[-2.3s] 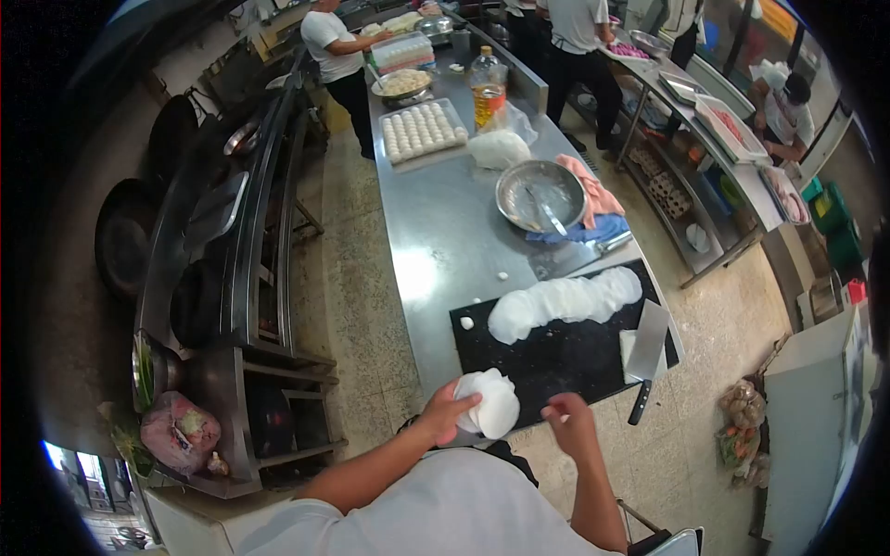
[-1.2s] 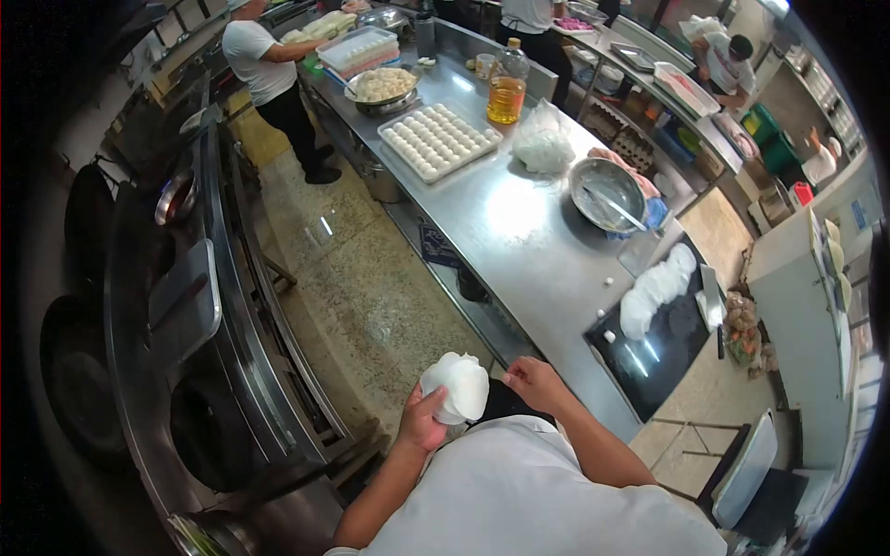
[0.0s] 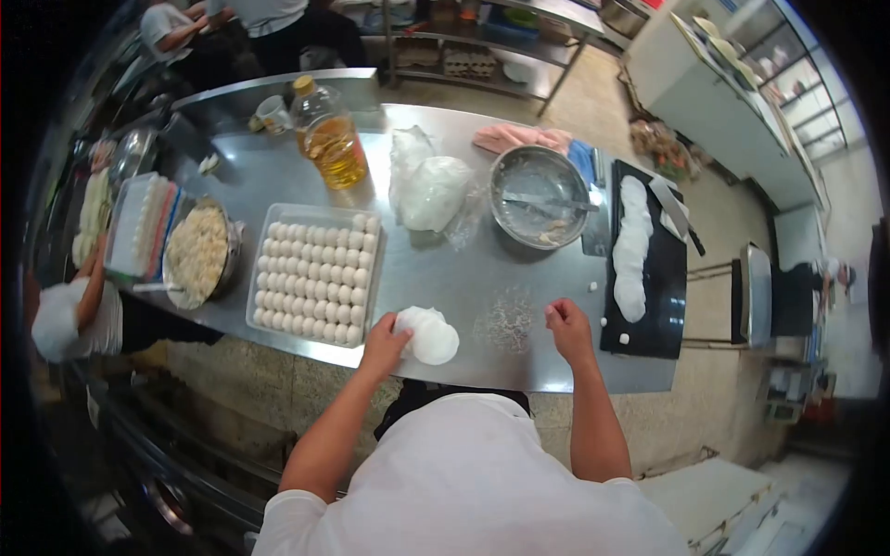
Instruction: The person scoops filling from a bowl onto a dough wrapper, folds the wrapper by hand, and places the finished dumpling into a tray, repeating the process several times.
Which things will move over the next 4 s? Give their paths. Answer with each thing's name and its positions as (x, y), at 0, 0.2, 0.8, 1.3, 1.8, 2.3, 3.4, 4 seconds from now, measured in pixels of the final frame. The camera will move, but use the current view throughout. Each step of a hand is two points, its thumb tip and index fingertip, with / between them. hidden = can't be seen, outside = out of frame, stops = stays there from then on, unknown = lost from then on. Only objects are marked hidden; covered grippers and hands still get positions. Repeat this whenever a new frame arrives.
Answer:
small steel mixing bowl: (538, 196) (538, 196) (538, 197) (530, 194) (293, 301) (223, 346) (214, 340) (214, 340)
flat metal filling spatula: (552, 203) (552, 203) (542, 203) (535, 201) (333, 228) (205, 253) (192, 285) (218, 277)
left hand: (409, 330)/(406, 318) (403, 319)/(401, 310) (512, 256)/(504, 257) (510, 214)/(498, 214) (263, 354)/(252, 337) (212, 392)/(205, 390) (202, 378)/(198, 379) (203, 376)/(199, 379)
right hand: (548, 306)/(548, 310) (562, 312)/(562, 317) (585, 211)/(591, 202) (576, 211)/(573, 205) (375, 235)/(367, 229) (211, 240)/(208, 243) (192, 267)/(192, 268) (214, 262)/(213, 266)

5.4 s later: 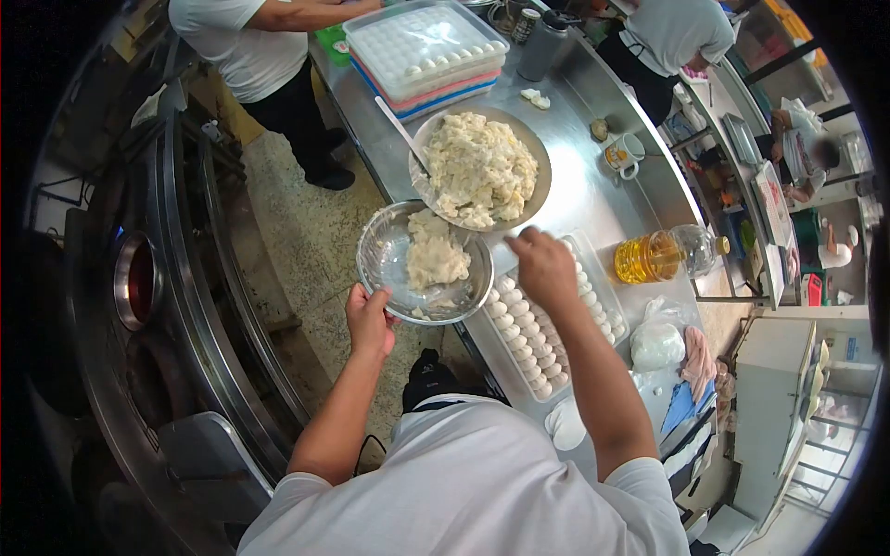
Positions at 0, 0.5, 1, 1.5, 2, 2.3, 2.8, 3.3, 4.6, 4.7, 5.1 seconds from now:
small steel mixing bowl: (424, 263) (424, 263) (420, 274) (448, 327) (613, 420) (641, 434) (643, 428) (637, 424) (656, 422) stops
flat metal filling spatula: (487, 234) (503, 226) (459, 286) (497, 349) (616, 441) (628, 468) (658, 458) stops
blue cloth: (684, 404) (684, 404) (684, 404) (684, 404) (684, 404) (684, 404) (684, 404) (683, 408) hidden hidden (627, 452)
pink cloth: (697, 361) (697, 361) (697, 361) (697, 361) (697, 361) (697, 361) (697, 361) (697, 361) (730, 376) (730, 369) (697, 354)
left hand: (386, 286)/(379, 284) (388, 287)/(380, 288) (382, 301)/(375, 285) (396, 362)/(388, 332) (587, 428)/(594, 404) (633, 428)/(639, 419) (633, 426)/(640, 413) (618, 429)/(624, 408) (649, 417)/(650, 409) (647, 417)/(645, 411) (579, 404)/(588, 389)
right hand: (524, 248)/(513, 238) (534, 235)/(519, 227) (485, 299)/(476, 292) (555, 390)/(546, 375) (629, 471)/(633, 462) (640, 491)/(646, 485) (662, 467)/(660, 463) (659, 412)/(666, 404) (751, 394)/(754, 384) (753, 395)/(756, 386) (690, 386)/(696, 378)

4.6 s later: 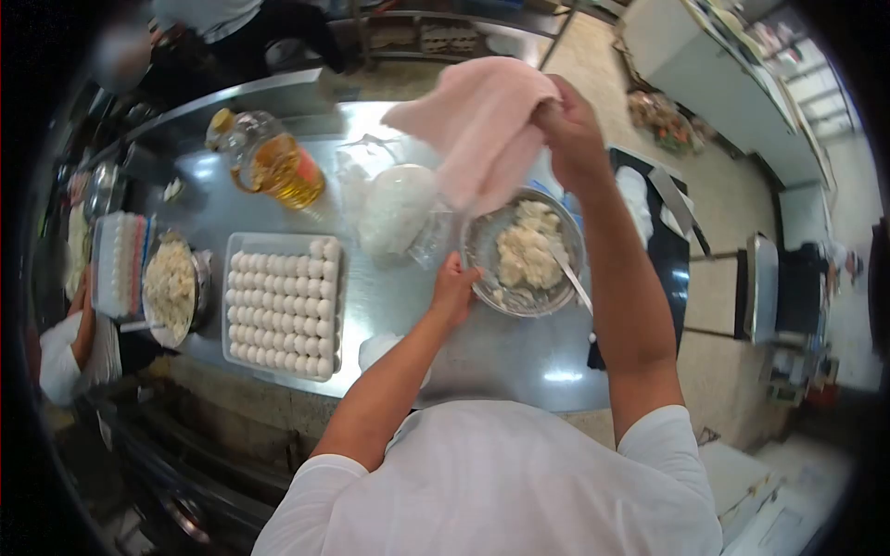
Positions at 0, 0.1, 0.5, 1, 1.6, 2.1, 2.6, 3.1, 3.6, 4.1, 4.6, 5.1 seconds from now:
stack of round dough wrappers: (378, 353) (378, 353) (378, 353) (399, 360) (399, 363) (393, 376) (398, 343) (384, 350) (460, 379) (453, 380) (446, 379) (459, 379)
pink cloth: (480, 125) (452, 125) (425, 159) (444, 170) (444, 170) (430, 160) (424, 158) (440, 163) stops
left hand: (482, 268)/(476, 258) (478, 271)/(474, 266) (374, 344)/(368, 323) (373, 356)/(364, 343) (387, 362)/(370, 342) (386, 379)/(378, 358) (384, 350)/(379, 320) (384, 358)/(373, 334) (460, 394)/(455, 366) (451, 395)/(447, 372) (446, 393)/(440, 372) (457, 393)/(449, 364)
right hand: (519, 105)/(511, 87) (512, 102)/(509, 87) (437, 207)/(438, 188) (486, 381)/(499, 387) (480, 228)/(484, 229) (437, 179)/(437, 167) (429, 168)/(430, 167) (420, 335)/(429, 329) (466, 398)/(480, 396) (467, 398)/(475, 394) (467, 398)/(476, 394) (488, 376)/(494, 370)

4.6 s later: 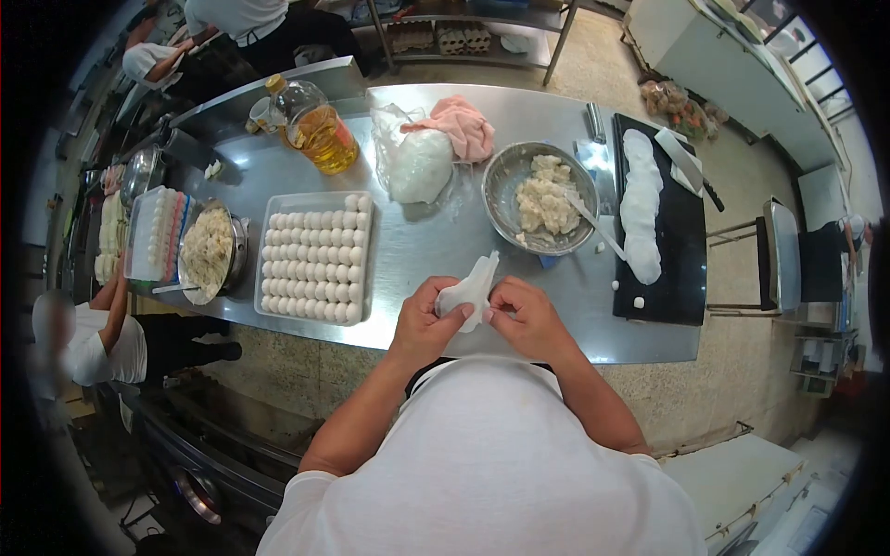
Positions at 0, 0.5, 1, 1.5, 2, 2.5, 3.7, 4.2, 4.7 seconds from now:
stack of round dough wrappers: (469, 292) (481, 291) (461, 283) (439, 272) stops
flat metal filling spatula: (598, 227) (598, 227) (598, 227) (584, 220) (582, 203) (554, 243) (553, 249) (539, 275) (546, 273)
round dough wrapper: hidden (507, 294) (577, 276) (484, 270) (484, 272) (495, 272) (497, 263) (506, 266) (502, 255)
left hand: (469, 303)/(463, 284) (479, 302)/(471, 274) (447, 280)/(432, 256) (459, 252)/(490, 249) (490, 281)/(489, 263) (481, 246)/(495, 251) (474, 233)/(499, 239) (487, 235)/(512, 243) (490, 230)/(512, 238)
right hand: (489, 308)/(498, 305) (509, 294)/(516, 289) (578, 272)/(585, 262) (599, 248)/(605, 235) (612, 230)/(609, 224) (596, 259)/(581, 247) (588, 265)/(580, 258) (583, 295)/(574, 286) (586, 297)/(577, 288)

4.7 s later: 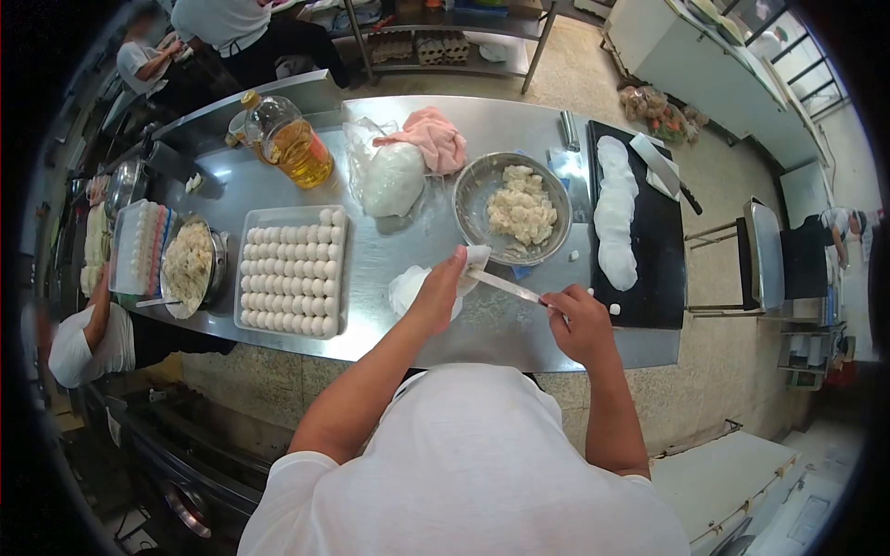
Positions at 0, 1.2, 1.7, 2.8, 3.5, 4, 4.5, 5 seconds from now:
flat metal filling spatula: (506, 286) (571, 259) stops
round dough wrapper: (471, 267) (460, 273) (465, 322) (478, 346) (477, 342) (487, 336) (492, 336) (495, 339)
left hand: (458, 243)/(482, 250) (407, 240)/(461, 241) (476, 358)/(460, 284) (494, 361)/(492, 328) (497, 355)/(489, 320) (488, 351)/(483, 317) stops
right hand: (556, 307)/(547, 298) (531, 274)/(539, 270) (487, 337)/(505, 307) (501, 345)/(513, 336) (500, 342)/(505, 331) (496, 341)/(499, 329) (498, 335)/(502, 323) (494, 339)/(499, 332)

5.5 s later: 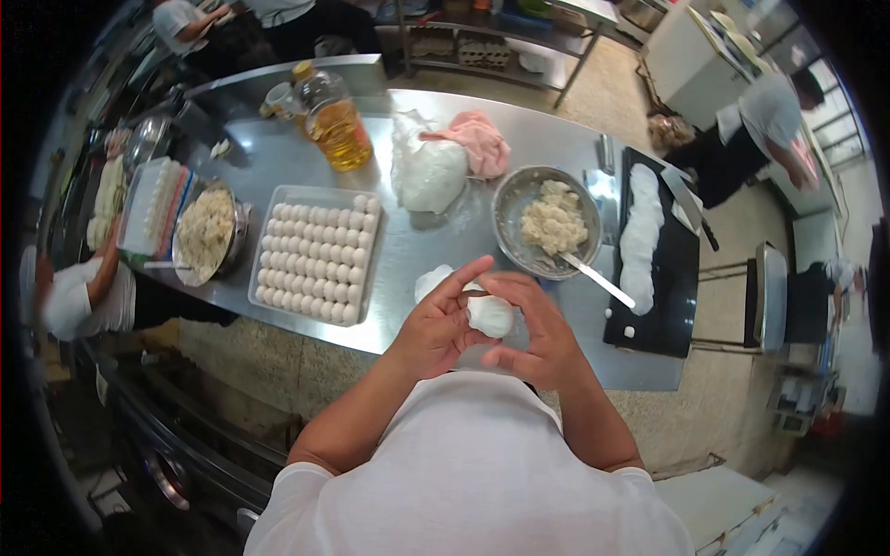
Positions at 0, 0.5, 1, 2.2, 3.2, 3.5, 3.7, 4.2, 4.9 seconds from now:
flat metal filling spatula: (598, 279) (598, 279) (598, 279) (598, 279) (598, 279) (598, 279) (598, 279) (598, 279) (565, 274)
round dough wrapper: (489, 316) (393, 289) hidden (349, 202) stops
round dough wrapper: hidden hidden hidden hidden (446, 288) (449, 292) (488, 301) (490, 302) (478, 287)
left hand: (470, 307)/(488, 260) (381, 290)/(398, 259) (330, 208)/(327, 184) (340, 211)/(347, 200) (407, 303)/(409, 282) (409, 294)/(414, 275) (417, 288)/(423, 271) (467, 267)/(501, 287) (468, 265)/(479, 257)
right hand: (488, 335)/(490, 295) (394, 306)/(380, 276) (357, 206)/(351, 185) (463, 301)/(466, 289) (441, 300)/(450, 297) (463, 287)/(467, 283) (511, 291)/(512, 285) (511, 294)/(517, 275) (598, 284)/(593, 284)

